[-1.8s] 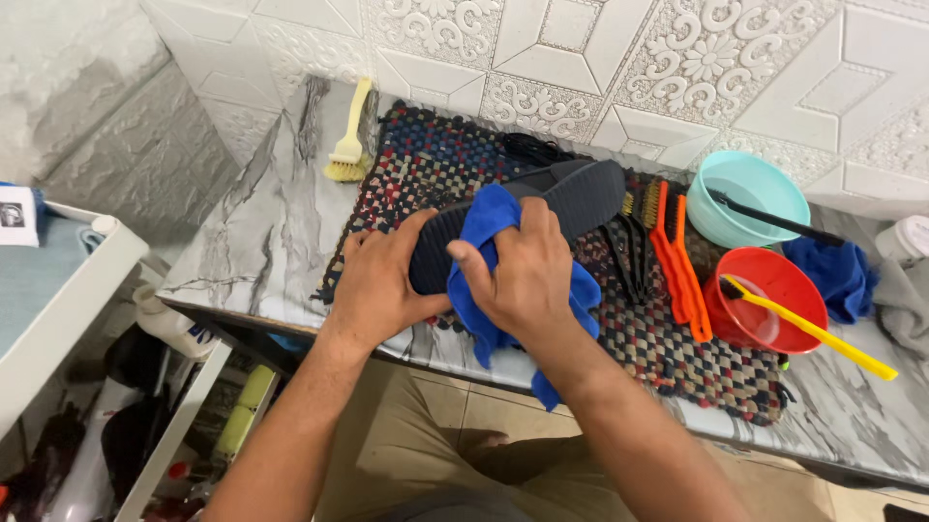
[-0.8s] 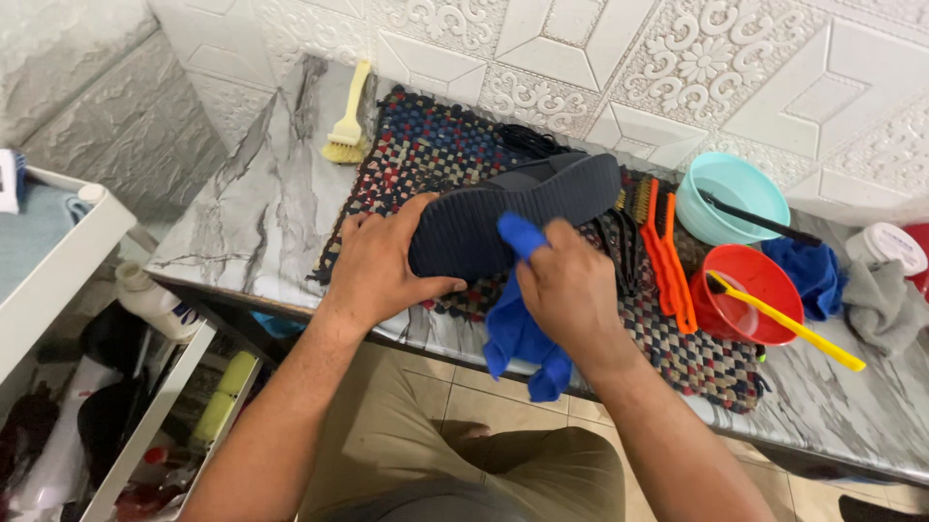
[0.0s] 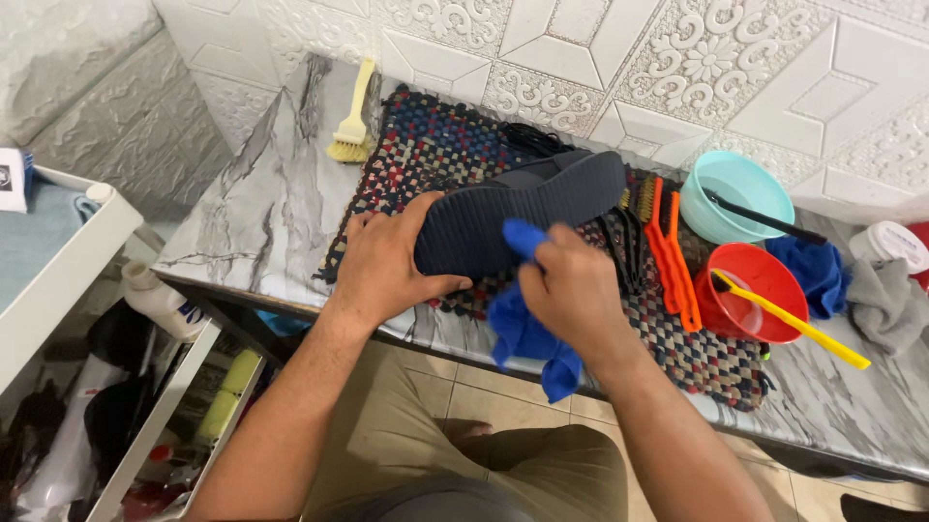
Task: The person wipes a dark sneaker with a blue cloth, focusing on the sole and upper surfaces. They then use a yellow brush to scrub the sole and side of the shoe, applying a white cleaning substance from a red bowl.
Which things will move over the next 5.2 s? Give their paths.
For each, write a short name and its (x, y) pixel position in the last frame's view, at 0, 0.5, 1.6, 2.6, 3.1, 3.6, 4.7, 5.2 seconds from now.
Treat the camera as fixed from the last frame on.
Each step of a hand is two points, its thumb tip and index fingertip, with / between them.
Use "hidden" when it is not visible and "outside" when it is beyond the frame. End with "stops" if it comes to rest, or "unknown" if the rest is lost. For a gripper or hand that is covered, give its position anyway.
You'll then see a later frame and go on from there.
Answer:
blue wiping cloth: (525, 316) (500, 304) (499, 325) (496, 331) (478, 311) (499, 354) (498, 322) (473, 308)
right hand: (532, 274)/(551, 289) (514, 309)/(527, 315) (517, 332)/(526, 333) (516, 336)/(523, 335) (483, 269)/(487, 268) (516, 347)/(525, 345) (503, 287)/(523, 290) (485, 327)/(491, 326)

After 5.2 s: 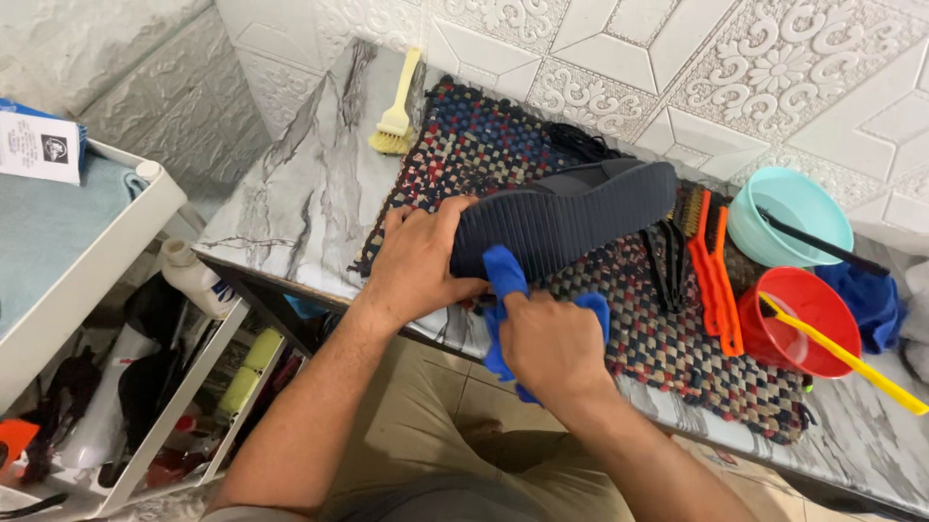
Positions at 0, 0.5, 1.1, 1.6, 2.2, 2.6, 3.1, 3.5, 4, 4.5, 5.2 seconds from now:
blue wiping cloth: (505, 312) (514, 321) (540, 355) (499, 324) (489, 314) (510, 362) (483, 331) (519, 363) (510, 363) (497, 340) (501, 349)
right hand: (516, 333)/(523, 332) (516, 263)/(525, 264) (552, 335)/(569, 332) (512, 325)/(514, 321) (506, 278)/(505, 274) (529, 358)/(533, 352) (495, 316)/(500, 310) (518, 320)/(532, 314) (526, 355)/(536, 351) (515, 343)/(521, 338) (518, 359)/(526, 361)

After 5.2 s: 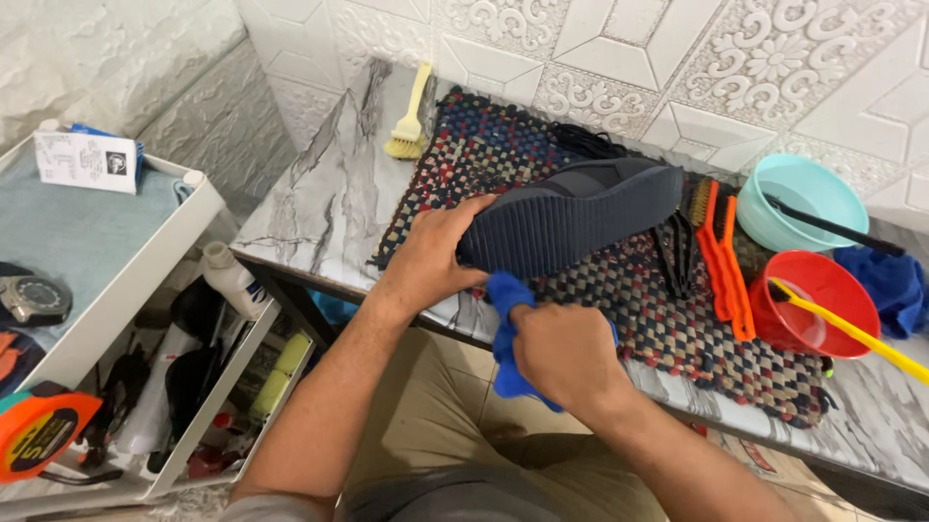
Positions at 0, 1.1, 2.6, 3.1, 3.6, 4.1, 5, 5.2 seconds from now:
dark sneaker: (568, 216) (569, 214) (572, 214) (580, 210) (587, 230) (542, 232) (591, 217) (591, 214)
blue wiping cloth: (509, 336) (499, 323) (507, 322) (506, 335) (524, 424) (654, 247) (490, 246) (483, 257)
left hand: (496, 284)/(494, 199) (498, 277)/(496, 200) (491, 278)/(499, 205) (493, 335)/(503, 227) (512, 369)/(497, 369) (470, 222)/(476, 190) (410, 214)/(497, 210) (407, 213)/(495, 210)
right hand: (526, 345)/(533, 347) (518, 325)/(517, 325) (515, 307)/(529, 306) (528, 334)/(529, 330) (540, 413)/(536, 411) (594, 270)/(620, 241) (495, 268)/(501, 265) (499, 289)/(499, 289)

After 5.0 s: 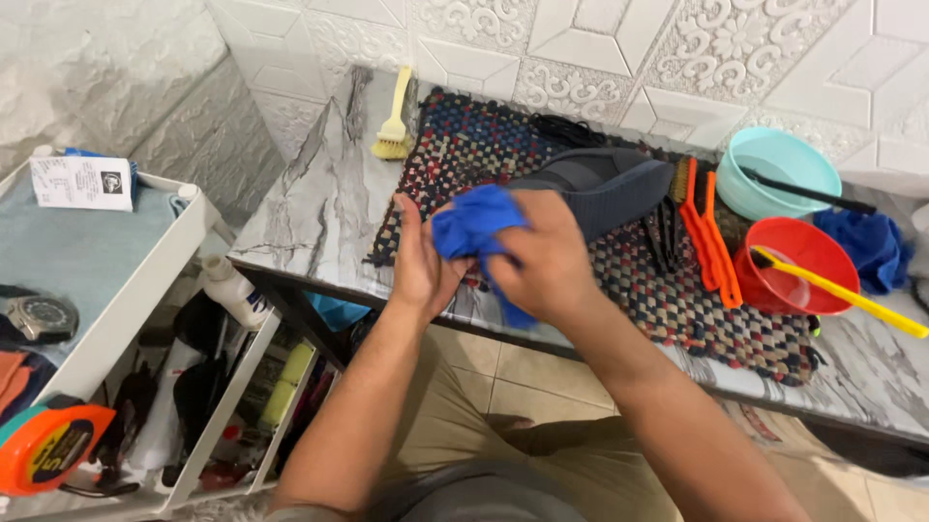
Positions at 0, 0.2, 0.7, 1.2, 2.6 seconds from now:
blue wiping cloth: (479, 232) (474, 245) (514, 218) (561, 207) (842, 277)
left hand: (399, 207)/(483, 198) (397, 206)/(482, 199) (480, 223)/(486, 201) (474, 215)/(482, 197) (456, 203)/(469, 191)
right hand: (485, 252)/(491, 249) (492, 274)/(492, 275) (517, 263)/(521, 245) (552, 241)/(565, 218) (900, 317)/(883, 292)

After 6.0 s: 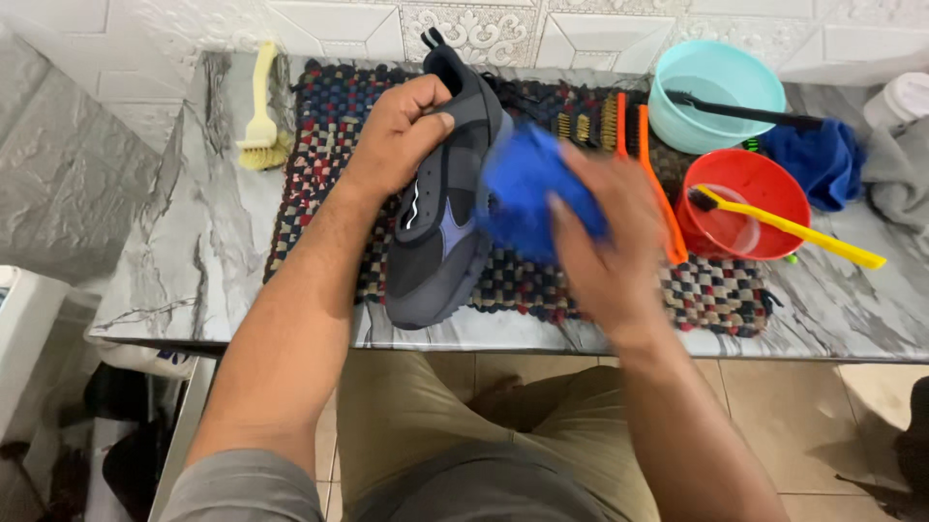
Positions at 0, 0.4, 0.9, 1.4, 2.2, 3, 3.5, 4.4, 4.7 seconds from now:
dark sneaker: (443, 196) (452, 185) (447, 179) (445, 197) (422, 201) (422, 191) (443, 165) (423, 176) (472, 132)
blue wiping cloth: (534, 191) (427, 232) (435, 303) (500, 46) (451, 138) (486, 102) (556, 6) (541, 144) (656, 40)
left hand: (453, 127)/(444, 136) (463, 134)/(466, 138) (455, 126)/(457, 125) (412, 76)/(455, 97) (441, 122)/(423, 128) (439, 121)/(429, 126) (449, 115)/(461, 112) (411, 159)/(461, 116) (498, 227)/(451, 276)
right hand: (557, 228)/(572, 183) (449, 304)/(419, 255) (476, 326)/(449, 307) (481, 102)/(471, 66) (472, 198)/(472, 184) (502, 137)/(498, 116) (558, 91)/(548, 45) (546, 209)/(570, 123) (614, 106)/(645, 32)

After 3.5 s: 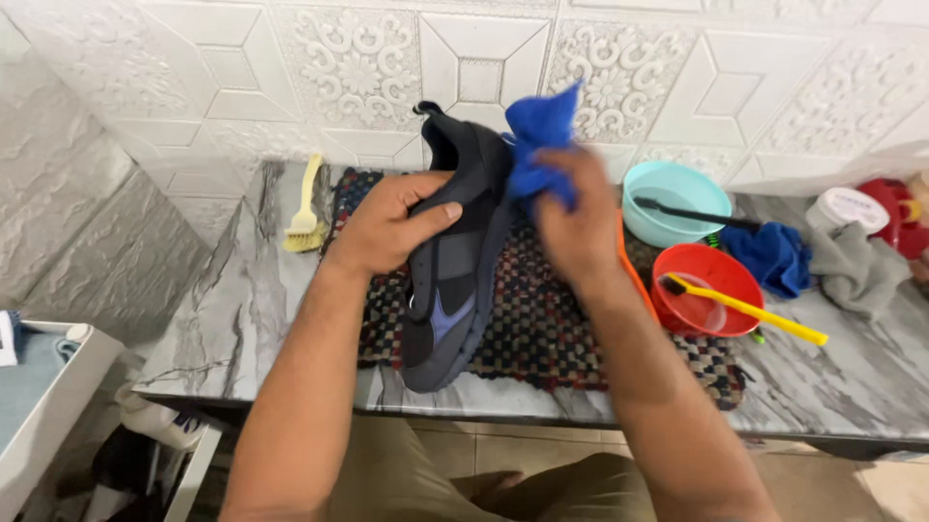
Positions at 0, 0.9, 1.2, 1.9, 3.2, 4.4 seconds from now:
dark sneaker: (457, 249) (449, 250) (481, 224) (464, 260) (433, 356) (469, 315)
blue wiping cloth: (541, 145) (526, 233) (583, 178) (531, 184) (519, 308) (407, 360)
left hand: (463, 214)/(472, 211) (443, 238)/(474, 214) (497, 285)/(463, 321) (491, 296)/(512, 287) (405, 318)/(408, 309) (391, 364)/(370, 355)
right hand: (545, 200)/(536, 169) (531, 277)/(543, 220) (565, 211)/(577, 174) (546, 235)/(548, 211) (513, 327)/(524, 301) (414, 388)/(424, 363)

